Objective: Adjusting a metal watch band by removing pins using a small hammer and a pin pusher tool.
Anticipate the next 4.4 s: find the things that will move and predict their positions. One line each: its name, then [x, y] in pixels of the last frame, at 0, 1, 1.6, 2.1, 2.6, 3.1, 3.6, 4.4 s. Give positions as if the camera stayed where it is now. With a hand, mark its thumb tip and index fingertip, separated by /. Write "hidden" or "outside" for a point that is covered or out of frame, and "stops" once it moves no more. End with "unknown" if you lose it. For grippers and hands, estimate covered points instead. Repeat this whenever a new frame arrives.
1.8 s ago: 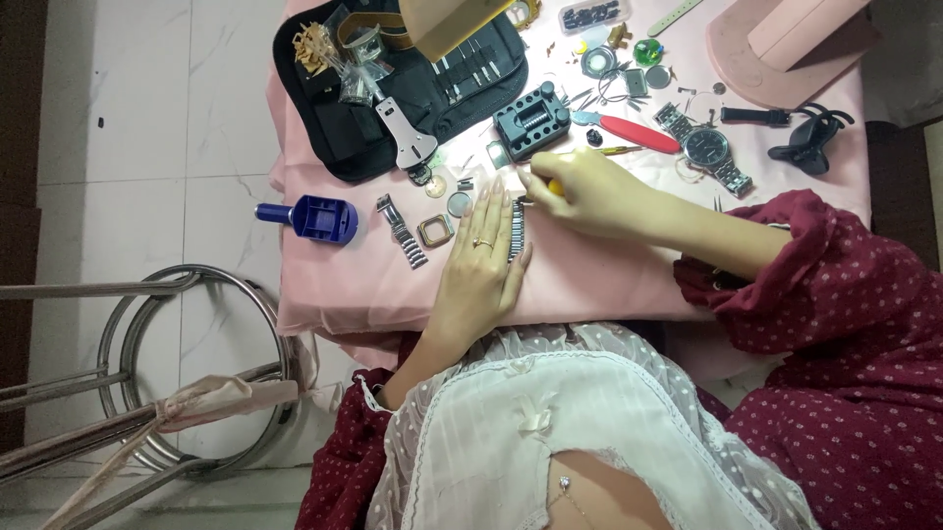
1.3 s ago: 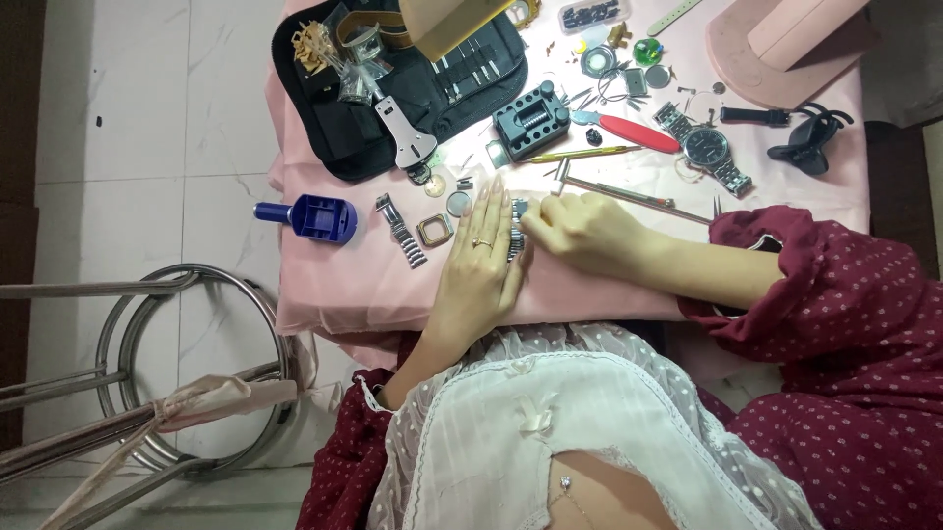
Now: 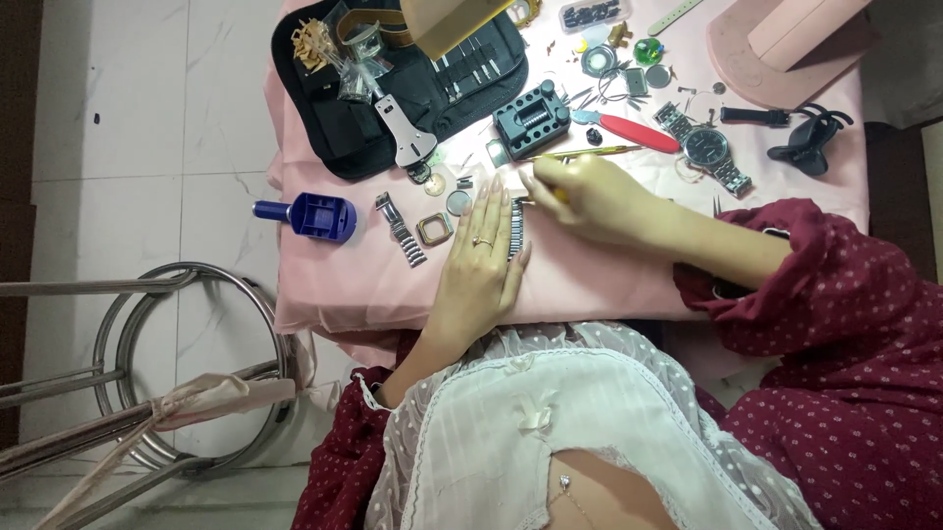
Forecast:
yellow-handled case opener: [558, 193] [586, 220] [592, 236] stops
small metal hammer: [627, 197] [627, 197] [604, 189] [582, 191] stops
thin metal pin pusher: [638, 205] [638, 205] [638, 205] [638, 205] [642, 213] [660, 191] [564, 202] [564, 209]
right hand: [530, 194]/[538, 190] [569, 226]/[569, 200] [624, 208]/[628, 180] [655, 183]/[643, 163] [663, 222]/[663, 207] [693, 182]/[694, 173] [594, 209]/[594, 206] [595, 213]/[593, 213]

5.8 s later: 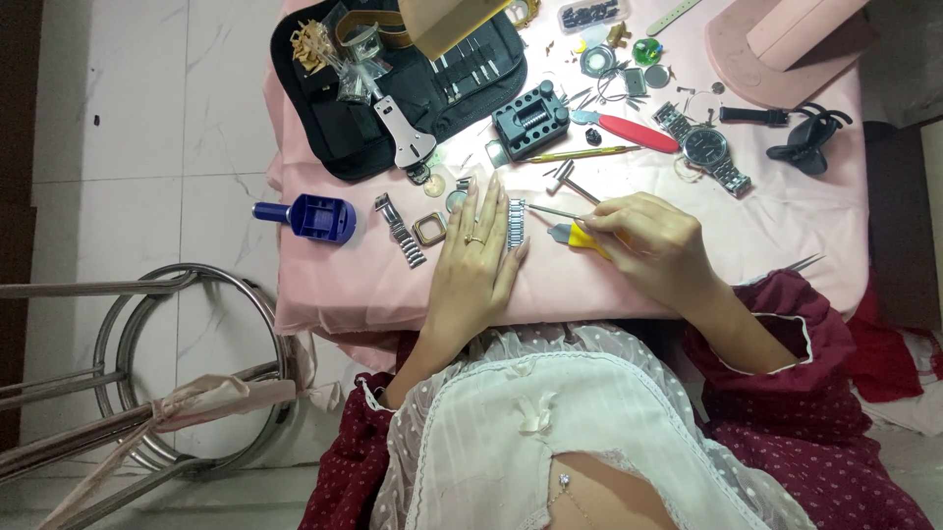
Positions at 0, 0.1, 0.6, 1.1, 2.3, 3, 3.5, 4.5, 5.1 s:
small metal hammer: [581, 191] [581, 191] [581, 191] [581, 191] hidden [614, 216] [613, 194] [588, 214] [585, 227]
thin metal pin pusher: [561, 213] [561, 213] [557, 217] [553, 217] [508, 199] [521, 195] stops
left hand: [527, 245]/[509, 192] [527, 245]/[509, 191] [527, 245]/[508, 191] [527, 246]/[509, 192] [519, 208]/[522, 211] [517, 205]/[527, 192] stops
right hand: [585, 226]/[587, 227] [584, 226]/[586, 227] [577, 232]/[582, 229] [580, 227]/[588, 243] [540, 210]/[531, 211] [651, 266]/[651, 235] [658, 231]/[639, 200] [627, 226]/[627, 228] [630, 238]/[627, 233]

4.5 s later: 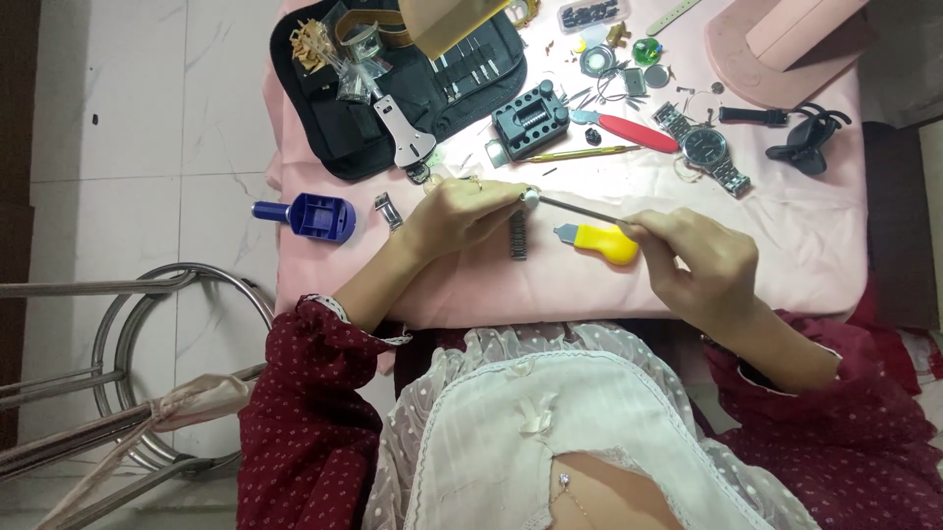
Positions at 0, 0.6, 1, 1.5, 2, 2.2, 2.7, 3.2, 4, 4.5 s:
small metal hammer: [589, 212] [586, 225] [600, 245] [582, 223] [589, 214] [627, 186] [658, 209] stops
thin metal pin pusher: [523, 196] [526, 197] [527, 201] [526, 199] [526, 197] [506, 170] [508, 181] [513, 192] stops
right hand: [629, 224]/[629, 227] [632, 237]/[628, 232] [635, 244]/[629, 233] [634, 241]/[629, 234] [632, 227]/[630, 231] [674, 201]/[672, 213] [640, 322]/[653, 321] [656, 360]/[663, 353] [642, 390]/[651, 378] [674, 182]/[694, 197]

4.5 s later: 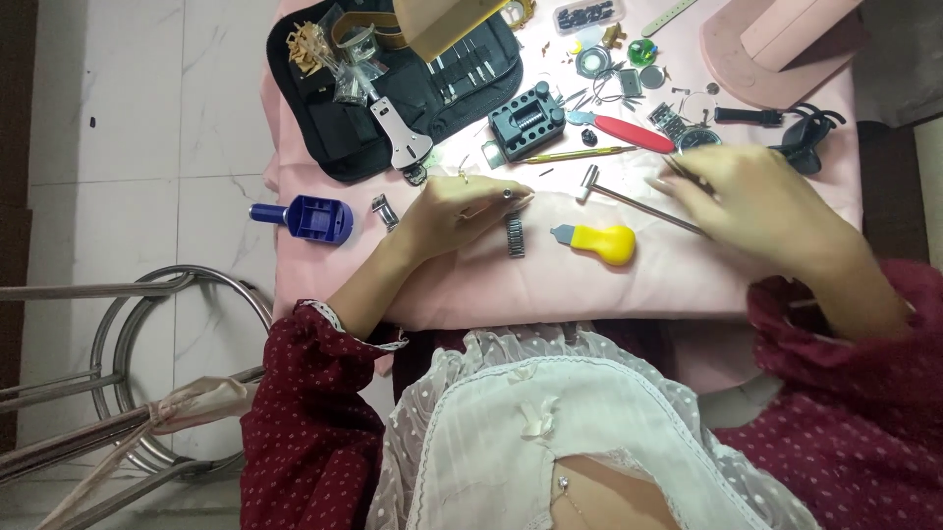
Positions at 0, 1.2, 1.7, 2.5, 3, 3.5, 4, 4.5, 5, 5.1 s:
thin metal pin pusher: [507, 194] [526, 214] [525, 212] [519, 190] [520, 196] [523, 195] [522, 196] hidden hidden hidden
dark metal tweezers: [688, 175] [672, 188] stops
left hand: [516, 207]/[526, 193] [494, 209]/[495, 191] [502, 222]/[498, 194] [505, 223]/[497, 196] [504, 223]/[496, 198] [501, 219]/[501, 196] [499, 212]/[503, 196] [500, 213]/[506, 203] [509, 211]/[494, 193] [513, 214]/[493, 197]
right hand: [667, 183]/[688, 198] [544, 240]/[534, 231] [540, 235]/[532, 221] [527, 181]/[529, 175] [529, 200]/[522, 192] [532, 196]/[529, 186] [530, 202]/[525, 190] [527, 212]/[517, 205] stops

